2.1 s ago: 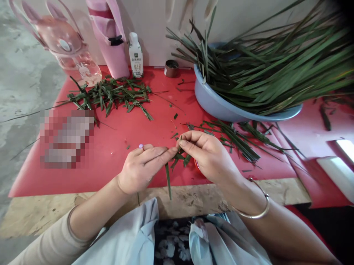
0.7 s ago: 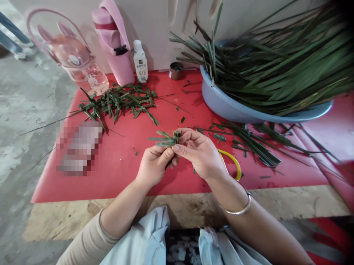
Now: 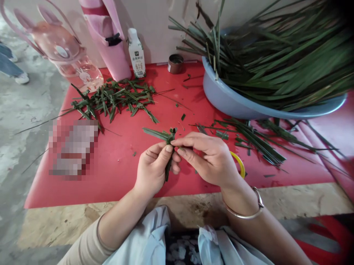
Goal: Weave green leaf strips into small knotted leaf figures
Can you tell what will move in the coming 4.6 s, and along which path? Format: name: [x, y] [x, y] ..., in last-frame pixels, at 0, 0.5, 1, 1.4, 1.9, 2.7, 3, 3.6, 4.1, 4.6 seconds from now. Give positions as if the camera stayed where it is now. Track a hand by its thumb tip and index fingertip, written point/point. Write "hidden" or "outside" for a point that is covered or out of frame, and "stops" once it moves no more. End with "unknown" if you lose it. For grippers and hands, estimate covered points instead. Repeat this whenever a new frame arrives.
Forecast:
left hand: [172, 145]/[175, 152] [168, 143]/[167, 146] [170, 145]/[166, 150] [166, 144]/[164, 147] [166, 146]/[165, 145] [166, 148]/[168, 144] [166, 146]/[167, 145] [165, 145]/[165, 145] [168, 148]/[168, 146] [168, 141]/[167, 147]
right hand: [181, 150]/[171, 145] [179, 139]/[175, 141] [182, 139]/[181, 142] [169, 144]/[174, 149] [172, 144]/[174, 153] [176, 144]/[174, 148] [175, 143]/[171, 145] [175, 148]/[174, 146] [176, 147]/[175, 150] [181, 137]/[180, 139]

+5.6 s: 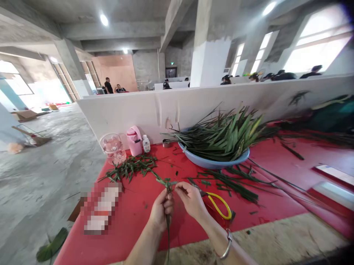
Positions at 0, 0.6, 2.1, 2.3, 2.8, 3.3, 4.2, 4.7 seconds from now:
green woven leaf dragonfly figure: [168, 185] [167, 187] [165, 187] [168, 188] [173, 189] [173, 188] [173, 188] [175, 185]
left hand: [167, 187]/[168, 194] [168, 190]/[169, 191] [167, 189]/[164, 186] [171, 190]/[162, 182] [171, 195]/[171, 192] [173, 193]/[172, 191] [170, 191]/[171, 194] [176, 188]/[173, 189]
right hand: [176, 187]/[174, 191] [174, 187]/[170, 190] [173, 191]/[170, 184] [172, 191]/[171, 188] [172, 191]/[171, 193] [172, 193]/[168, 195] [172, 194]/[170, 189] [174, 190]/[169, 185]

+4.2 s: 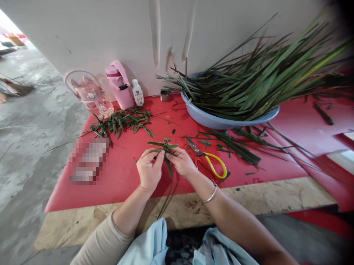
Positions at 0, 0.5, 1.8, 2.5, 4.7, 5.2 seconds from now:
green woven leaf dragonfly figure: [166, 148] [169, 145] [170, 147] [167, 146] [168, 149] [158, 143]
left hand: [163, 152]/[163, 154] [170, 148]/[167, 149] [170, 153]/[167, 152] [169, 152]/[169, 149] [172, 154]/[171, 153] [162, 148]/[162, 150]
right hand: [164, 155]/[162, 150] [168, 150]/[162, 144] [171, 149]/[170, 151] [169, 149]/[164, 150] [171, 150]/[173, 157] [163, 158]/[164, 166]

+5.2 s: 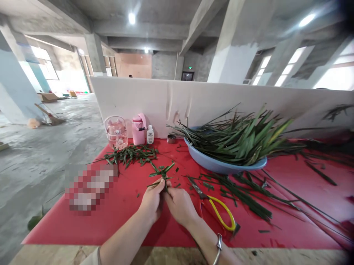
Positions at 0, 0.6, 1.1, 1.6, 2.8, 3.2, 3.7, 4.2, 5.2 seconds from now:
green woven leaf dragonfly figure: [164, 174] [170, 180] [173, 182] [163, 176] [169, 181] [170, 179] stops
left hand: [167, 179]/[167, 182] [170, 185]/[169, 189] [177, 189]/[175, 192] [168, 181]/[165, 181] [171, 187]/[166, 186] [172, 189]/[164, 183] [170, 183]/[171, 184] [173, 185]/[171, 191] [173, 185]/[174, 191]
right hand: [166, 192]/[166, 202] [175, 181]/[174, 187] [177, 181]/[177, 187] [169, 188]/[170, 195] [171, 186]/[170, 189] [173, 183]/[171, 184] [172, 184]/[170, 185] [174, 182]/[174, 186] [176, 184]/[175, 189]

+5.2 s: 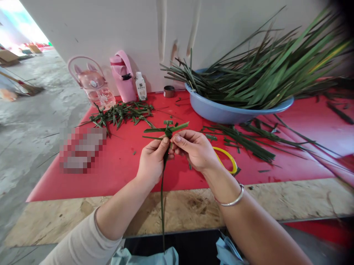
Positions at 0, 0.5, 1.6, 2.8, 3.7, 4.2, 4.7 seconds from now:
left hand: [170, 138]/[171, 145] [171, 136]/[171, 144] [170, 137]/[169, 136] [172, 139]/[169, 138] [172, 140]/[171, 137] [169, 139]/[167, 137] [170, 140]/[168, 136]
right hand: [174, 136]/[173, 142] [174, 139]/[173, 137] [171, 137]/[171, 138] [172, 138]/[177, 143] [175, 135]/[180, 143] [177, 133]/[180, 137] [174, 139]/[169, 138]

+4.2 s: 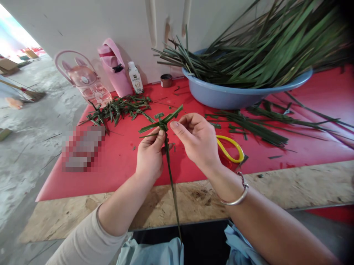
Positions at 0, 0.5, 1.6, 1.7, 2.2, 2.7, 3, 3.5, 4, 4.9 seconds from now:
left hand: [166, 130]/[164, 129] [166, 131]/[165, 127] [169, 133]/[168, 128] [169, 132]/[168, 128] [170, 132]/[169, 132] [164, 129]/[164, 130] [164, 130]/[163, 131] [165, 132]/[156, 130] [167, 132]/[166, 128] [179, 136]/[176, 139]
right hand: [173, 123]/[178, 128] [171, 130]/[165, 129] [170, 127]/[173, 128] [171, 127]/[173, 128] [169, 128]/[171, 128] [169, 127]/[172, 131] [167, 136]/[167, 142] [169, 133]/[168, 135] [170, 136]/[166, 140] [175, 122]/[176, 130]

